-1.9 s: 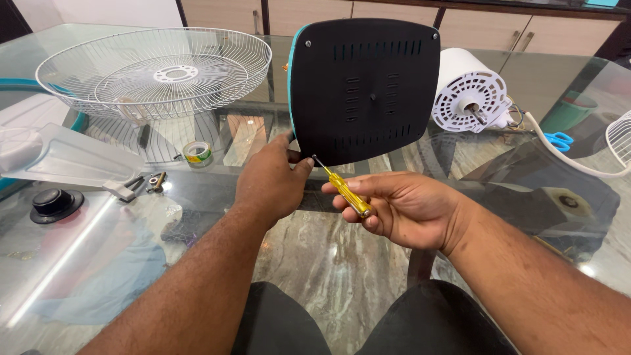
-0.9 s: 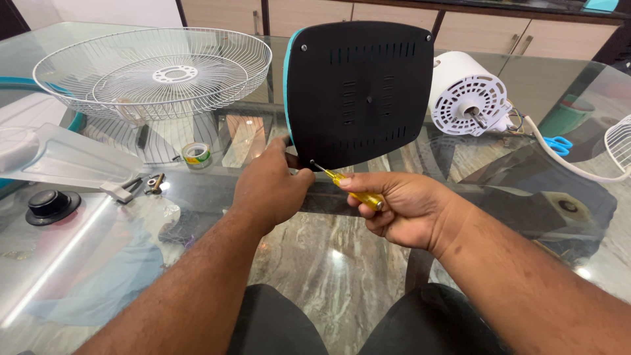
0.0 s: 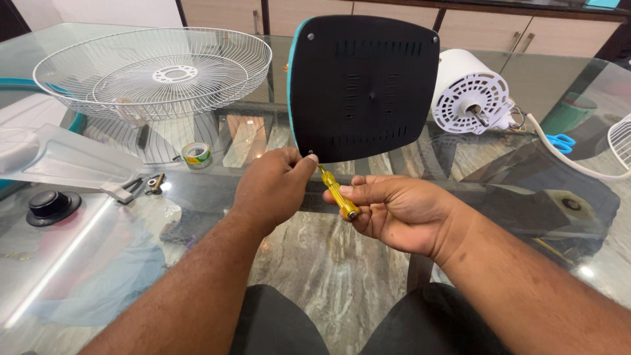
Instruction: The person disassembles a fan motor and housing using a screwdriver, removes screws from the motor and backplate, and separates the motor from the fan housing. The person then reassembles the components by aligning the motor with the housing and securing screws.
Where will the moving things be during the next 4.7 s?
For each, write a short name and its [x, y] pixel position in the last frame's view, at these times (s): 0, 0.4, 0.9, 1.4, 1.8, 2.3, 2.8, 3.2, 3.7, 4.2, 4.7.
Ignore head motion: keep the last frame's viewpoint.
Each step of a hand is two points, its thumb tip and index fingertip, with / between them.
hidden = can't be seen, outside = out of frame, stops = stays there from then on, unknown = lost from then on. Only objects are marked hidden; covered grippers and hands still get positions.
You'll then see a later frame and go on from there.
left hand: [312, 157]/[305, 174] [327, 161]/[308, 184] [339, 168]/[322, 193] [333, 170]/[318, 190] [335, 167]/[319, 197] [330, 166]/[319, 186] [331, 172]/[321, 187] [338, 171]/[320, 189] [335, 165]/[323, 190] [335, 169]/[318, 187] [331, 165]/[322, 188]
right hand: [347, 185]/[347, 183] [336, 182]/[340, 190] [340, 184]/[335, 186] [350, 198]/[332, 189] [340, 189]/[335, 186] [351, 196]/[338, 185] [346, 199]/[331, 194] [337, 190]/[337, 197] [344, 187]/[334, 189] [350, 191]/[335, 187] [347, 189]/[339, 185]

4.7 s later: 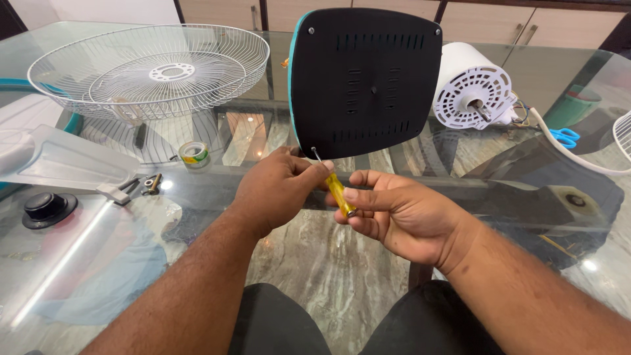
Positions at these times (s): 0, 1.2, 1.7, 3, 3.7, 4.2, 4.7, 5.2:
yellow-handled screwdriver: [336, 188] [339, 190] [343, 190] [460, 136] [454, 135] [448, 135] [443, 139] [450, 139]
black and teal fan base: [367, 84] [367, 84] [367, 84] [368, 95] [363, 94] [352, 94] [337, 98] [345, 92]
small silver screw: [314, 149] [314, 149] [313, 149] [297, 162] [289, 159] hidden hidden hidden
left hand: [334, 161]/[324, 185] [337, 172]/[322, 193] [329, 150]/[321, 184] [286, 159]/[267, 132] [291, 164]/[287, 159] [281, 151]/[270, 156] [243, 131]/[244, 155] [245, 143]/[238, 149]
right hand: [350, 186]/[342, 182] [352, 186]/[332, 185] [349, 194]/[334, 180] [427, 138]/[447, 138] [419, 143]/[439, 142] [410, 148]/[431, 144] [402, 158]/[430, 151] [414, 148]/[434, 147]

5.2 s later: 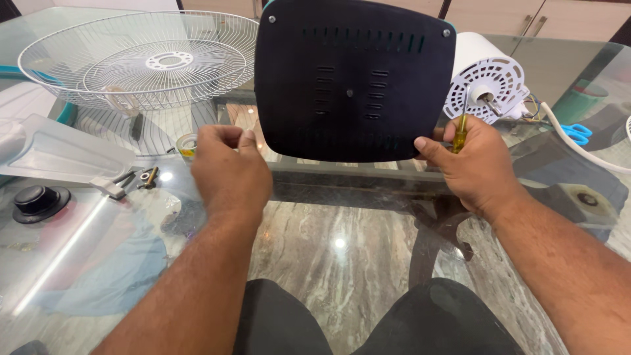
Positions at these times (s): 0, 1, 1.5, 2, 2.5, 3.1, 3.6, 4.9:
yellow-handled screwdriver: [460, 132] [457, 132] [450, 139] [450, 140] [450, 141] [457, 136] [468, 138] [445, 148]
black and teal fan base: [353, 82] [353, 84] [356, 87] [355, 86] [332, 87] [346, 85] [355, 109] [344, 74]
left hand: [248, 133]/[241, 139] [213, 142]/[196, 136] [272, 123]/[264, 110] [328, 163]/[277, 98] [288, 125]/[245, 58] [323, 160]/[274, 98] [301, 121]/[255, 87] [294, 161]/[272, 126]
right hand: [422, 141]/[444, 141] [422, 143]/[443, 142] [407, 163]/[425, 141] [388, 199]/[397, 156] [415, 143]/[438, 151] [421, 140]/[438, 143] [435, 134]/[456, 133] [435, 124]/[426, 131]

